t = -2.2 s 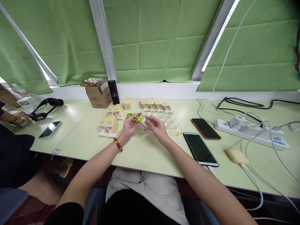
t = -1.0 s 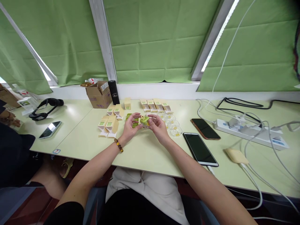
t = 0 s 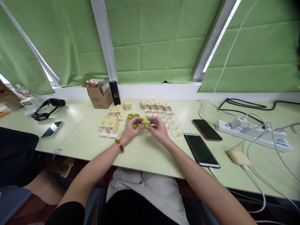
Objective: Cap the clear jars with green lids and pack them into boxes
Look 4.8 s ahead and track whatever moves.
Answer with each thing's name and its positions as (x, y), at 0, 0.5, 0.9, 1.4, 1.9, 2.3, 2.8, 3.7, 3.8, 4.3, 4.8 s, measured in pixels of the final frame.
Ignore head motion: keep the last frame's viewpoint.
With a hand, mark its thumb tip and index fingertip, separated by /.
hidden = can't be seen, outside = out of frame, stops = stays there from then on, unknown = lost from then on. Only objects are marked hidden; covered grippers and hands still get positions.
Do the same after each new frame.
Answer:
clear jar with green lid: (146, 123) (145, 126) (144, 132) (144, 136) stops
small cream cardboard box: (146, 106) (146, 106) (146, 106) (146, 106) (146, 103) (143, 93) (164, 107) (150, 125) (148, 125) (139, 115) (142, 121)
left hand: (146, 125)/(143, 120) (141, 122)/(141, 119) (137, 119)/(139, 116) (147, 113)/(148, 113) (150, 109)/(148, 111) (140, 103)/(144, 99) (144, 132)/(151, 126) (139, 126)/(143, 124) (140, 126)/(141, 123) (136, 116)/(132, 108) (139, 116)/(138, 113)
right hand: (144, 125)/(149, 121) (145, 129)/(148, 120) (146, 136)/(142, 129) (147, 135)/(142, 124) (156, 118)/(155, 117) (157, 116)/(157, 115) (159, 113)/(156, 111) (150, 126)/(153, 116) (151, 125)/(155, 114) (151, 123)/(154, 114) (147, 126)/(146, 117)

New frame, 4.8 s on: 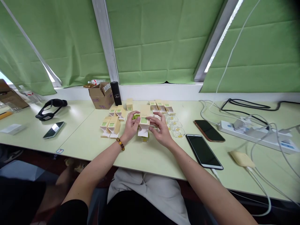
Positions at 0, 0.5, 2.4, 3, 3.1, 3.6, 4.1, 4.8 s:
small cream cardboard box: (144, 122) (147, 120) (146, 118) (146, 118) (146, 118) (147, 118) (146, 117) (139, 113)
left hand: (140, 117)/(140, 113) (145, 123)/(144, 115) unknown

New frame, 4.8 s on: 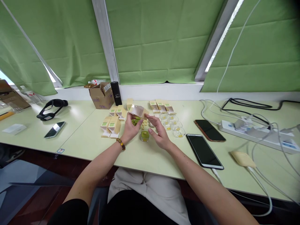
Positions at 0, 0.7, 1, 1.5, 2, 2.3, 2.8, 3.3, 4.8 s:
clear jar with green lid: (145, 136) (145, 136) (146, 134) (157, 119) (157, 118) (155, 119) (150, 122) (149, 124) (147, 131)
small cream cardboard box: (139, 113) (136, 115) (137, 116) (146, 125) (149, 131) (149, 131) stops
left hand: (143, 119)/(137, 114) (138, 118)/(132, 114) (138, 119)/(131, 110) (145, 127)/(145, 121) (148, 130)/(148, 127) (146, 126)/(147, 124) (141, 127)/(146, 120) stops
right hand: (148, 129)/(146, 117) (147, 138)/(145, 131) (147, 136)/(147, 129) (160, 119)/(162, 114) (160, 118)/(164, 114) (157, 120)/(161, 115) (151, 124)/(153, 118) (151, 129)/(149, 124) (150, 125)/(149, 125)

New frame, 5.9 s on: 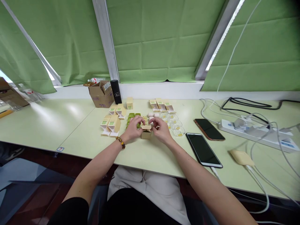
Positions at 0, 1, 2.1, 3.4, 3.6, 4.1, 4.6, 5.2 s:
small cream cardboard box: (146, 131) (146, 132) (146, 132) (147, 131) (148, 131) (148, 131) (149, 129) (141, 103)
left hand: (141, 128)/(144, 125) (143, 128)/(142, 128) (144, 132)/(140, 134) (141, 124)/(143, 125) (141, 123)/(140, 128) (141, 123)/(143, 121) (148, 133)/(153, 124) (140, 106)/(142, 101)
right hand: (152, 127)/(150, 124) (151, 128)/(152, 127) (150, 133)/(152, 134) (153, 134)/(150, 126) (156, 131)/(152, 123) (160, 125)/(157, 118) (160, 123)/(158, 117) (158, 124)/(155, 117)

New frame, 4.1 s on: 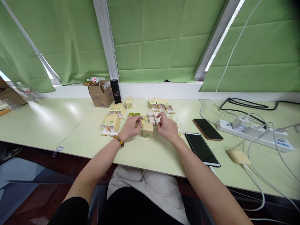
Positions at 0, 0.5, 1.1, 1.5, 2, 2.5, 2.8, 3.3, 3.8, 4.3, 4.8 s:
small cream cardboard box: (148, 130) (148, 129) (140, 103) (137, 103) (136, 103) stops
green square lid: hidden hidden (129, 129) (129, 129) (129, 129) (129, 129) (129, 129) (129, 129) (129, 129) (145, 118) (146, 121)
left hand: (141, 123)/(143, 121) (148, 132)/(153, 124) (139, 105)/(142, 101) (139, 109)/(141, 103) (144, 111)/(142, 107) unknown
right hand: (160, 124)/(157, 118) (160, 123)/(157, 117) (157, 123)/(155, 117) (152, 128)/(148, 121) (150, 129)/(146, 122) (149, 130)/(144, 124) (148, 130)/(144, 124) (146, 134)/(145, 135) (145, 136)/(143, 135) (147, 126)/(148, 117) (147, 124)/(149, 117)

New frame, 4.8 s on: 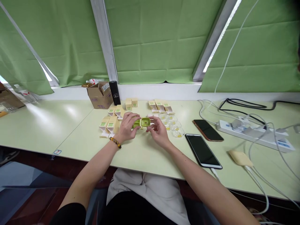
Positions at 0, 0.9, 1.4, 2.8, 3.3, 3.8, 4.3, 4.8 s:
green square lid: (145, 122) (142, 120) (145, 122) (136, 117) (136, 117) (140, 121) (142, 125) (143, 127)
small yellow plastic ring: hidden hidden hidden (142, 128) (143, 130) (149, 121) (147, 125) (145, 127)
left hand: (139, 126)/(141, 118) (138, 118)/(139, 127) (141, 121)/(143, 129) (134, 120)/(137, 112) (134, 120)/(138, 112) (137, 118)/(140, 118) (139, 118)/(143, 127) (141, 120)/(143, 130)
right hand: (146, 126)/(148, 119) (145, 129)/(144, 121) (144, 127)/(147, 120) (147, 134)/(141, 132) (145, 130)/(143, 130) (151, 121)/(150, 119) (146, 126)/(147, 124) (147, 127)/(144, 127)

